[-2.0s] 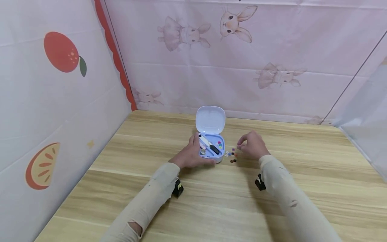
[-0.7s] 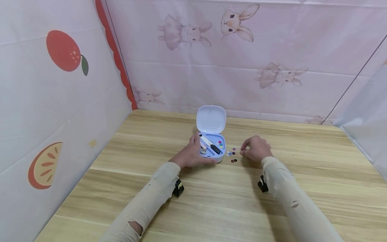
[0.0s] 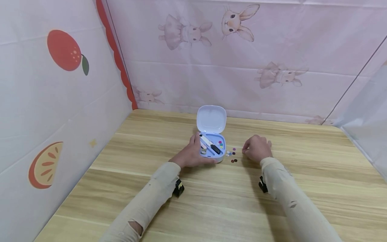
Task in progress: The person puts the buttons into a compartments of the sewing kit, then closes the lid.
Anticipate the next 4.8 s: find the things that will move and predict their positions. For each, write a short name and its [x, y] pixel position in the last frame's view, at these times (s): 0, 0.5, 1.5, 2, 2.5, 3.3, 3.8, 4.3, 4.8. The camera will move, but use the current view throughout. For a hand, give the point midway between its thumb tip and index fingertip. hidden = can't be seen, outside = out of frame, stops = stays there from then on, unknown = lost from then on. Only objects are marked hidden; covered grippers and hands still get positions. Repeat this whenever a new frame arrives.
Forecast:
orange-red button: [244, 151] [244, 151] [225, 139] [218, 141] stops
right hand: [241, 152] [242, 152] [224, 139] [217, 141] [216, 141] [215, 141] [218, 137] [231, 141] [234, 147]

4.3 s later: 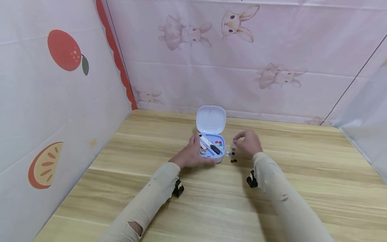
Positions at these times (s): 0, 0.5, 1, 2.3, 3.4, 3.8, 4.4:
purple button: [233, 149] [233, 149] [235, 148] [239, 149] [233, 141] [222, 138] [215, 139]
right hand: [231, 141] [233, 148] [233, 149] [236, 149] [232, 142] [220, 138] [213, 140]

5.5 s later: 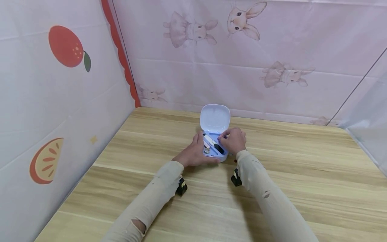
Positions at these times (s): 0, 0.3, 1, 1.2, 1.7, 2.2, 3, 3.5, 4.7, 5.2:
black button: [237, 153] [237, 153] [237, 153] [237, 153] [237, 153] [239, 152] [245, 151] [245, 150] [240, 143] [230, 141]
right hand: [217, 139] [218, 137] [236, 139] [239, 145] [236, 151] [237, 150] [241, 150] [242, 150] [239, 142] [229, 140]

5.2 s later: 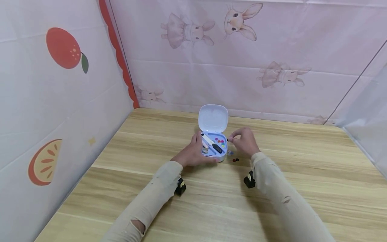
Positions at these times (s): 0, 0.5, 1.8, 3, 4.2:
right hand: [227, 139] [221, 142] [220, 144] [219, 145] [235, 150]

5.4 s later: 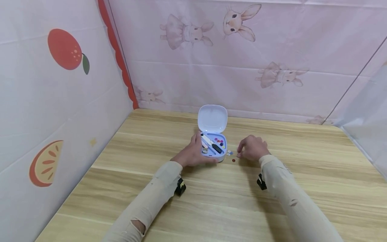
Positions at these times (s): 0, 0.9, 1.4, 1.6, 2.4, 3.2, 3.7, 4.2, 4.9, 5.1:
black button: [238, 157] [240, 153] [241, 151] [242, 151] [243, 150] [238, 143] [229, 141] [226, 144] stops
right hand: [235, 154] [236, 152] [238, 151] [239, 151] [241, 150] [237, 142] [228, 141] [224, 144] stops

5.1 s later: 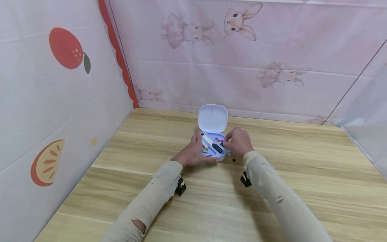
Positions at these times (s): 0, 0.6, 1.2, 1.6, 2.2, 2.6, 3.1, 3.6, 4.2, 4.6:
brown button: [234, 160] [234, 160] [234, 160] [234, 160] [234, 160] [234, 160] [235, 159] [237, 156] [240, 154] [242, 153]
right hand: [223, 145] [221, 145] [223, 144] [230, 144] [232, 154] [231, 157] [232, 157] [234, 154] [237, 153] [238, 152]

